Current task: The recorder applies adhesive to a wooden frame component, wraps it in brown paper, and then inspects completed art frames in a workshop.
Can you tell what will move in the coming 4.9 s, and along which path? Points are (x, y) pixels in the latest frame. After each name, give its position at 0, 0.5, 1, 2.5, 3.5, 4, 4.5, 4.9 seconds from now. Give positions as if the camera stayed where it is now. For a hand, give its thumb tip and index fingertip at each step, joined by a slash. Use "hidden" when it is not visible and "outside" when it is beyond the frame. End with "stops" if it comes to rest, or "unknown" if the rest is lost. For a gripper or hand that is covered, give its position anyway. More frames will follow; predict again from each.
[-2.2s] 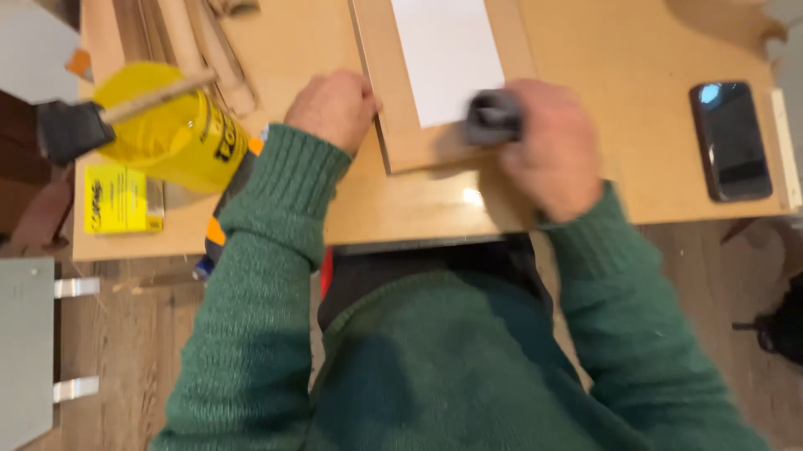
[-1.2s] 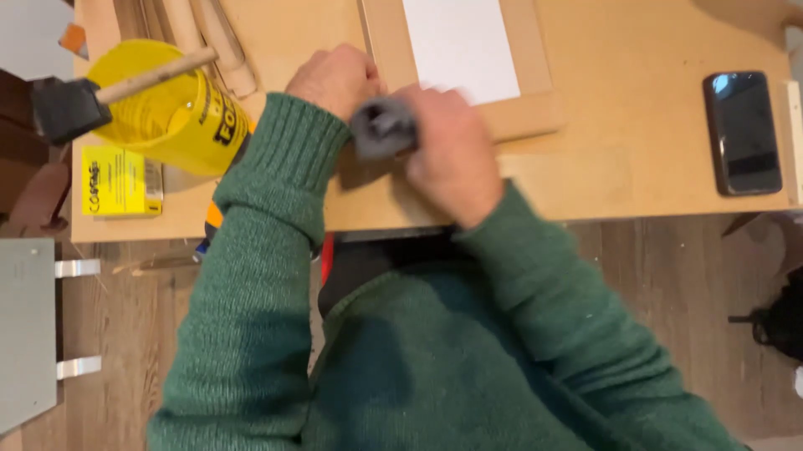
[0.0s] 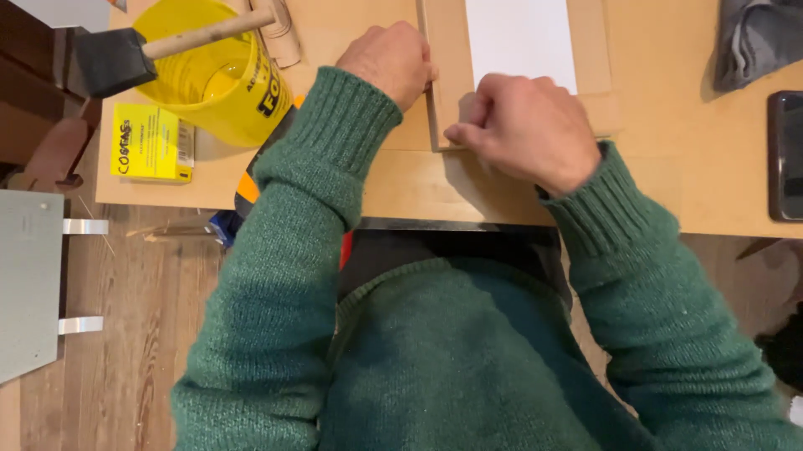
left hand: (434, 70)/(423, 76) (436, 72)/(422, 72) (435, 126)/(420, 126) (437, 129)/(423, 130) (429, 119)/(417, 127) (436, 128)/(420, 139) (411, 163)/(399, 166) (431, 89)/(418, 96)
right hand: (458, 130)/(488, 124) (450, 155)/(458, 144) (611, 133)/(622, 124) (737, 208)/(755, 198) (737, 217)/(752, 197) (744, 198)/(752, 185) (745, 181)/(722, 185) (613, 120)/(621, 108)

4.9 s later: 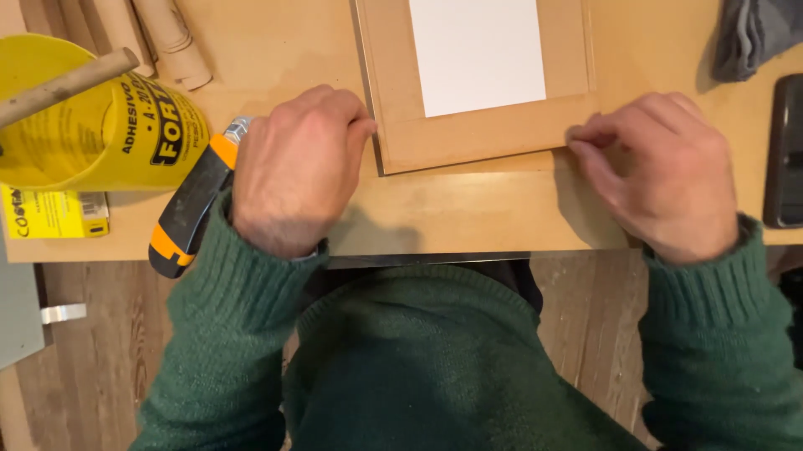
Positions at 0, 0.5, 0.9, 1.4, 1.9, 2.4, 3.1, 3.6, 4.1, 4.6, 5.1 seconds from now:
left hand: (368, 122)/(357, 127) (376, 126)/(359, 127) (377, 125)/(358, 127) (381, 126)/(357, 132) (547, 221)/(528, 193) (553, 226)/(541, 142) (547, 229)/(525, 174) (527, 220)/(511, 157) (362, 134)/(350, 135) (367, 144)/(353, 144) (354, 160)/(336, 160)
right hand: (581, 147)/(589, 135) (474, 162)/(486, 150) (387, 180)/(395, 167) (524, 163)/(532, 144) (590, 133)/(622, 105) (598, 107)/(640, 69) (600, 101)/(639, 68) (596, 128)/(657, 87) (470, 157)/(501, 168) (503, 144)/(531, 156) (501, 177)/(555, 99)

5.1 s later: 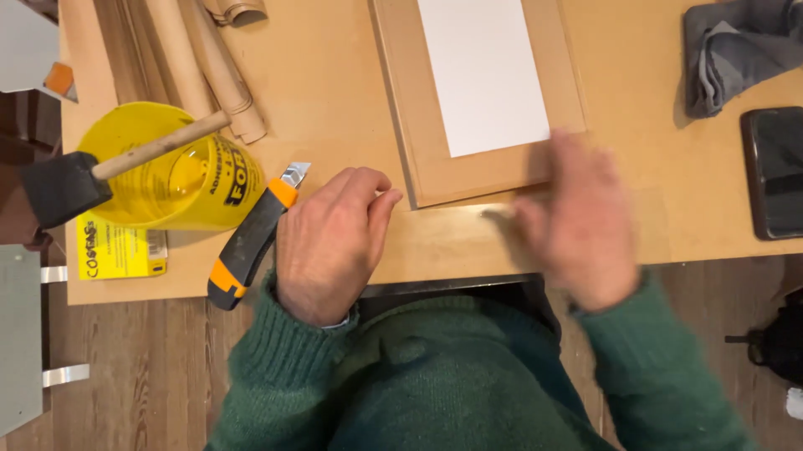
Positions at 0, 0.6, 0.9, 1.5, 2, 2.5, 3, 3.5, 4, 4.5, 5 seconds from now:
gray cloth: (740, 50) (740, 50) (740, 50) (703, 70) (565, 319) (624, 170) (447, 186) (501, 177) (525, 168) (576, 157) (665, 140)
left hand: (395, 192)/(378, 193) (378, 211)/(360, 199) (368, 211)/(349, 210) (405, 231)/(381, 220) (544, 336)/(525, 255) (410, 159)/(401, 157) (399, 110)/(390, 130) (399, 107)/(390, 130) (397, 104)/(388, 120) (398, 106)/(388, 126) (398, 106)/(387, 132)
right hand: (519, 204)/(562, 135) (453, 224)/(503, 142) (470, 221)/(497, 141) (704, 89)/(753, 37) (556, 314)/(543, 290) (617, 151)/(646, 123) (440, 165)/(448, 150) (504, 153)/(509, 131) (522, 150)/(533, 129) (576, 143)/(591, 128) (665, 140)/(682, 109)

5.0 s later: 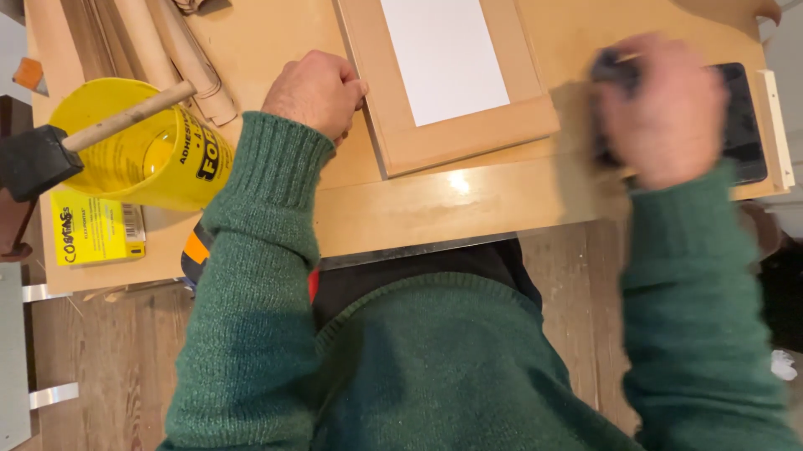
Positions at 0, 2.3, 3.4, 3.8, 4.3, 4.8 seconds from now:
gray cloth: (612, 95) (671, 84) stops
left hand: (362, 80)/(354, 107) (316, 365)/(316, 355) outside outside outside outside
right hand: (613, 96)/(624, 64) (588, 310)/(590, 330) outside outside outside outside

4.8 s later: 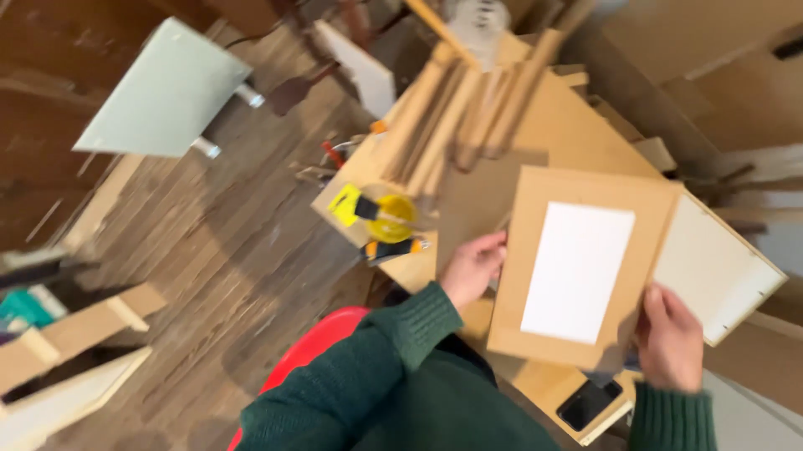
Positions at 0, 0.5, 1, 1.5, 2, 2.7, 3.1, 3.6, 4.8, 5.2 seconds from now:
wooden frame with red, blue and black artwork and brown-papered back: (580, 271) (485, 314) (251, 274) (19, 218) outside outside outside outside outside outside
left hand: (502, 248)/(507, 233) (402, 322)/(413, 298) (184, 309)/(211, 280) outside outside outside outside outside outside outside
right hand: (658, 291)/(641, 284) (560, 323)/(560, 300) (238, 279)/(253, 231) outside outside outside outside outside outside outside

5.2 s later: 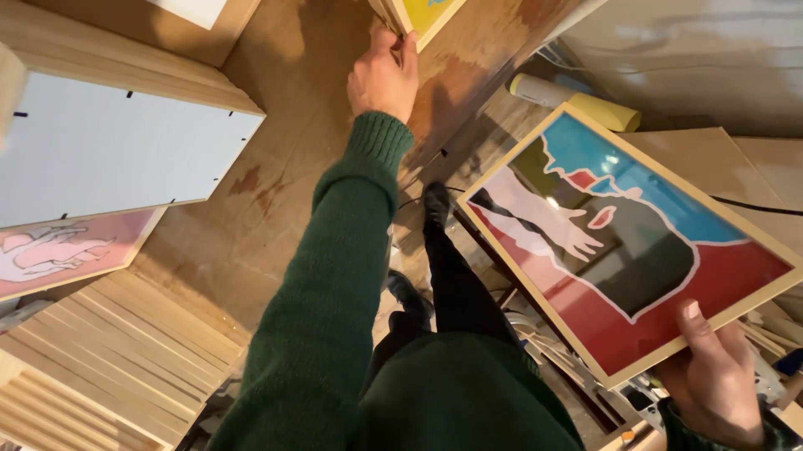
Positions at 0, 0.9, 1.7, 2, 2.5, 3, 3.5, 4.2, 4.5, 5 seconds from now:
wooden frame with red, blue and black artwork and brown-papered back: (617, 238) (619, 222) (620, 219) (617, 204) (521, 191) (312, 225) (303, 225) (287, 225) stops
left hand: (410, 36)/(395, 46) (411, 34)/(407, 36) (386, 37)/(387, 36) (390, 73)/(385, 69) (450, 207)/(420, 138) (266, 313)/(268, 266) (258, 305)/(242, 259) (344, 272)/(308, 214) stops
right hand: (691, 303)/(675, 278) (694, 282)/(682, 253) (700, 285)/(682, 259) (692, 262)/(674, 229) (580, 255)/(582, 237) (330, 278)/(344, 276) (362, 193)/(351, 165) (418, 34)/(423, 48) (416, 27)/(419, 42) (417, 24)/(419, 36)

